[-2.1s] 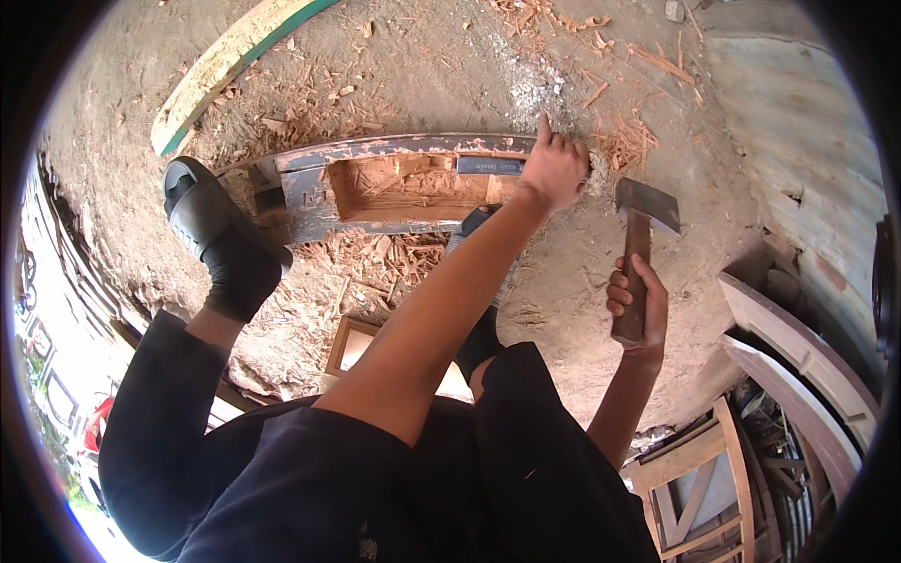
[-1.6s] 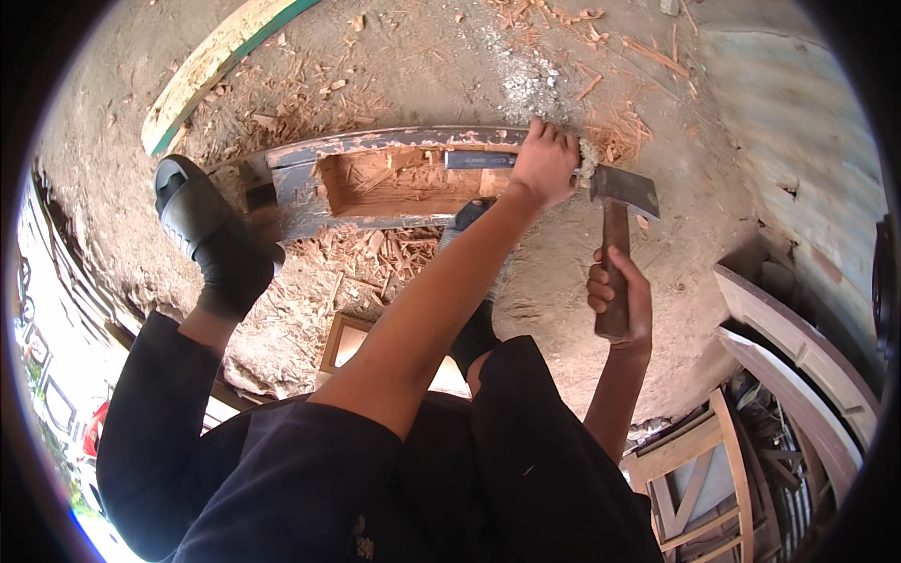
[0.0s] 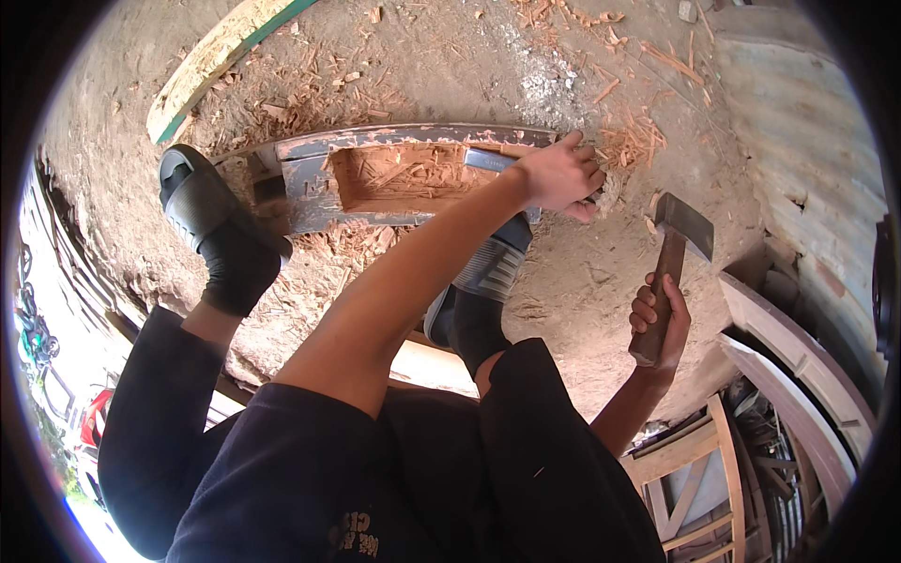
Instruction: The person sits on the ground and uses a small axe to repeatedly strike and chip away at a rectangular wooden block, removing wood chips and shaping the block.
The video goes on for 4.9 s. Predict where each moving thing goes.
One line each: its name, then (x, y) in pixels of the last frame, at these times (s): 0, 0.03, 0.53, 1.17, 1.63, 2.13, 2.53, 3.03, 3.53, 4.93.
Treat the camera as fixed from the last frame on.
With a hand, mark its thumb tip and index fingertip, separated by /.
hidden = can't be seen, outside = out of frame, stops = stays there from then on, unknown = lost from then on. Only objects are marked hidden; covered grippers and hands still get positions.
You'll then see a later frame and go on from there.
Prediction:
small axe with wooden handle: hidden hidden (652, 264) (644, 246) (635, 247) (669, 254) (622, 227) (600, 255) (686, 254) (640, 256)
steel chisel with frayed handle end: (532, 172) (532, 171) (554, 168) (547, 165) (536, 164) (534, 161) (530, 153) stops
left hand: (589, 208)/(577, 178) (589, 208)/(578, 179) (613, 207)/(602, 176) (601, 195)/(585, 159) (596, 195)/(578, 164) (596, 194)/(574, 158) (596, 179)/(570, 152) (493, 144)/(498, 103) (495, 147)/(497, 105) (485, 169)/(510, 115)

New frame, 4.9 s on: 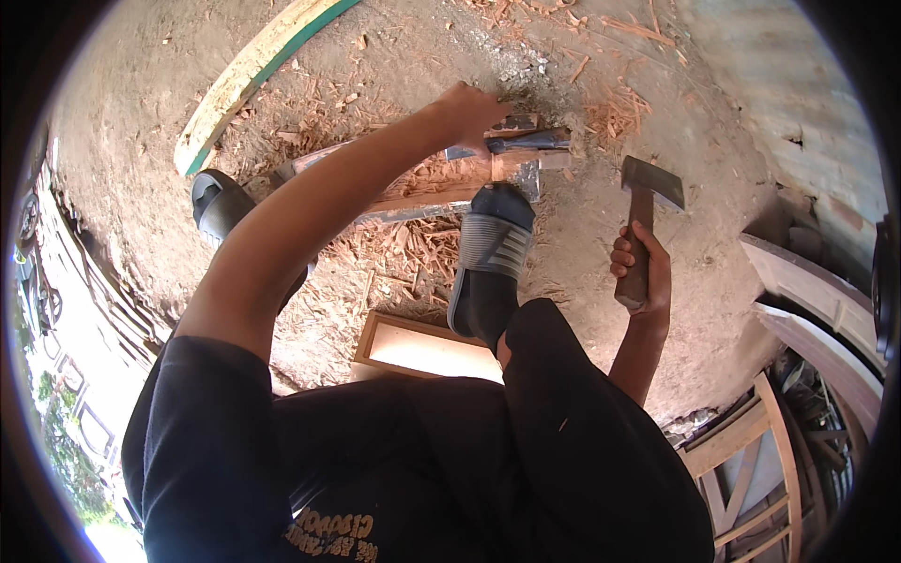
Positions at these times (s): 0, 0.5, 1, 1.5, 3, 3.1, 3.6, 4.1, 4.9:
small axe with wooden handle: (642, 218) (639, 218) (652, 221) (655, 227) (652, 210) (612, 213) (610, 218) (607, 209) (607, 254)
steel chisel with frayed handle end: (510, 144) (510, 144) (532, 143) (539, 144) (516, 154) (515, 153) (514, 149) (509, 150) (505, 155)
left hand: (484, 165)/(499, 114) (529, 153)/(562, 111) (573, 161)/(575, 135) (617, 165)/(587, 131) (565, 165)/(559, 157) (566, 161)/(560, 155) (561, 152)/(558, 146) (562, 159)/(555, 148) (550, 166)/(547, 146)
right hand: (639, 224)/(629, 232) (636, 224)/(624, 232) (647, 227)/(636, 233) (656, 235)/(643, 240) (630, 216)/(624, 227) (598, 233)/(591, 242) (597, 241)/(590, 250) (592, 234)/(588, 240) (586, 284)/(585, 286)

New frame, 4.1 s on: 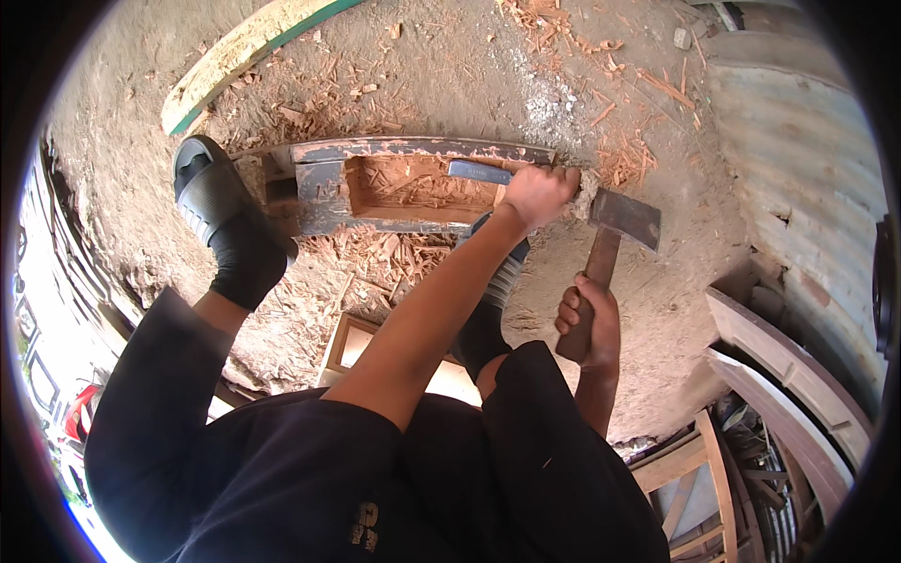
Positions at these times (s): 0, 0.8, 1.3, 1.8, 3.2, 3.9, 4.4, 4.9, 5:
small axe with wooden handle: (604, 259) (591, 297) hidden hidden hidden hidden hidden hidden hidden
steel chisel with frayed handle end: (518, 179) (513, 180) (364, 138) (404, 154) (412, 126) (437, 99) (431, 112) (446, 118) (464, 116)
left hand: (564, 195)/(561, 184) (552, 201)/(555, 182) (388, 136)/(367, 132) (428, 168)/(404, 155) (459, 91)/(442, 109) (489, 66)/(471, 70) (471, 79)/(453, 76) (504, 121)/(484, 95) (523, 127)/(497, 94)
right hand: (586, 280)/(579, 283) (566, 322)/(563, 322) (551, 356)/(546, 358) outside (587, 413)/(580, 415) (554, 394)/(547, 397) (569, 407)/(563, 410) stops

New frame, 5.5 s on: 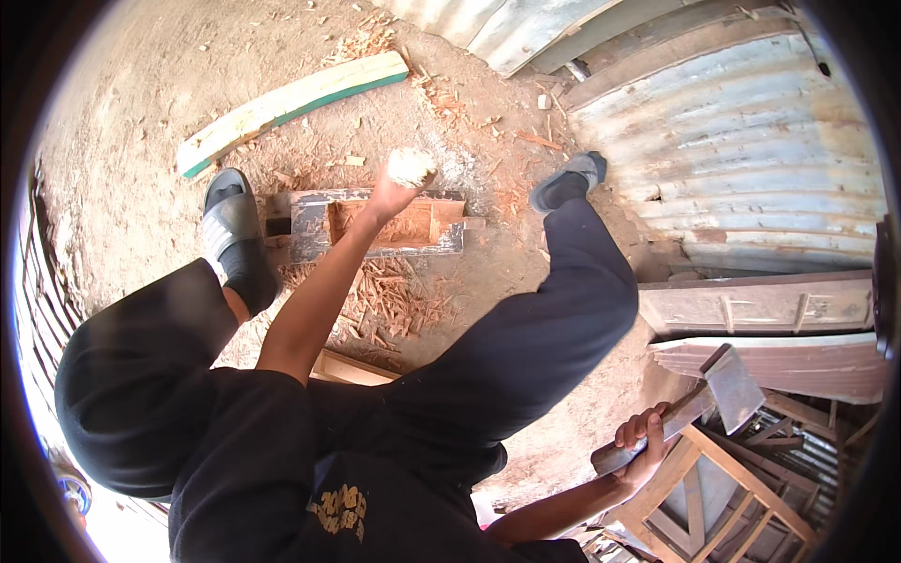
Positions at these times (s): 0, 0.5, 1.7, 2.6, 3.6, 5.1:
small axe with wooden handle: (690, 408) (466, 217) (495, 159) (450, 211) (535, 243) (451, 238)
steel chisel with frayed handle end: (407, 177) (427, 184) (408, 176) (408, 177) (395, 160) (396, 165)
left hand: (436, 175)/(425, 161) (456, 187)/(446, 170) (429, 180)/(428, 167) (443, 177)/(441, 161) (417, 150)/(405, 153) (408, 163)/(393, 127)
right hand: (656, 414)/(659, 406) (440, 252)/(453, 254) (446, 167)/(455, 202) (433, 256)/(441, 271) (510, 264)/(507, 274) (428, 264)/(428, 271)

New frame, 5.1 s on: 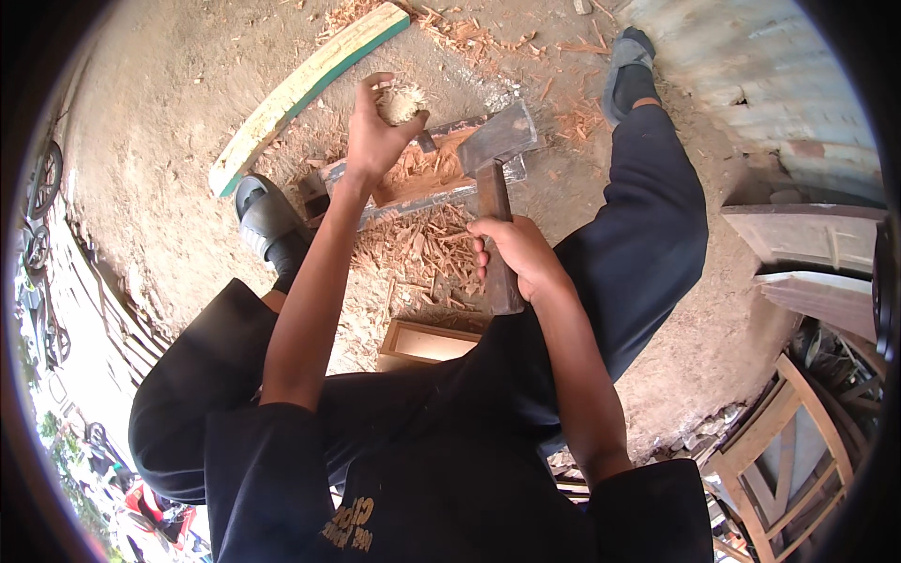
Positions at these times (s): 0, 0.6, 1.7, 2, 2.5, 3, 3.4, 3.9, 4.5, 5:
small axe with wooden handle: (494, 190) (514, 193) (555, 205) (597, 205) (600, 200) (607, 199) (605, 198) (601, 198) (573, 148) (579, 147)
steel chisel with frayed handle end: (411, 121) (427, 111) (493, 132) (480, 152) (473, 167) (506, 146) (498, 141) stops
left hand: (424, 116)/(393, 83) (440, 109)/(410, 81) (500, 135)/(501, 95) (525, 162)/(535, 124) (538, 172)/(515, 141) (568, 165)/(553, 125) (556, 157)/(535, 118) (561, 157)/(533, 125) (529, 134)/(511, 126) (526, 144)/(511, 134)
right hand: (472, 226)/(474, 235) (491, 221)/(493, 231) (527, 222)/(529, 233) (576, 214)/(575, 225) (585, 216)/(585, 223) (593, 212)/(591, 219) unknown

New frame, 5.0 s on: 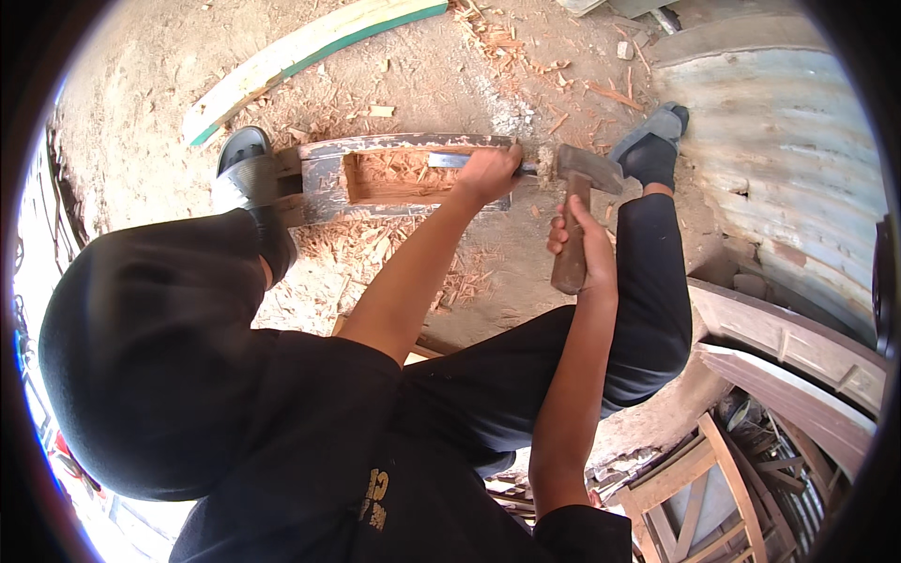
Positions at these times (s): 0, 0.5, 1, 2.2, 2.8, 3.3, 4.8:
small axe with wooden handle: (577, 204) (604, 214) (603, 215) (566, 207) (601, 202) (571, 196) (723, 268)
steel chisel with frayed handle end: (487, 165) (490, 165) (489, 163) (484, 161) (483, 157) (480, 158) (474, 151)
left hand: (520, 173)/(508, 158) (526, 175)/(512, 159) (529, 180)/(515, 154) (524, 176)/(507, 154) (524, 177)/(511, 130) (515, 187)/(499, 138) (506, 193)/(492, 132)
right hand: (574, 198)/(566, 208) (589, 203)/(582, 210) (591, 199)/(585, 203) (551, 210)/(551, 214) (596, 200)/(588, 205) (565, 199)/(561, 202) (736, 290)/(707, 299)

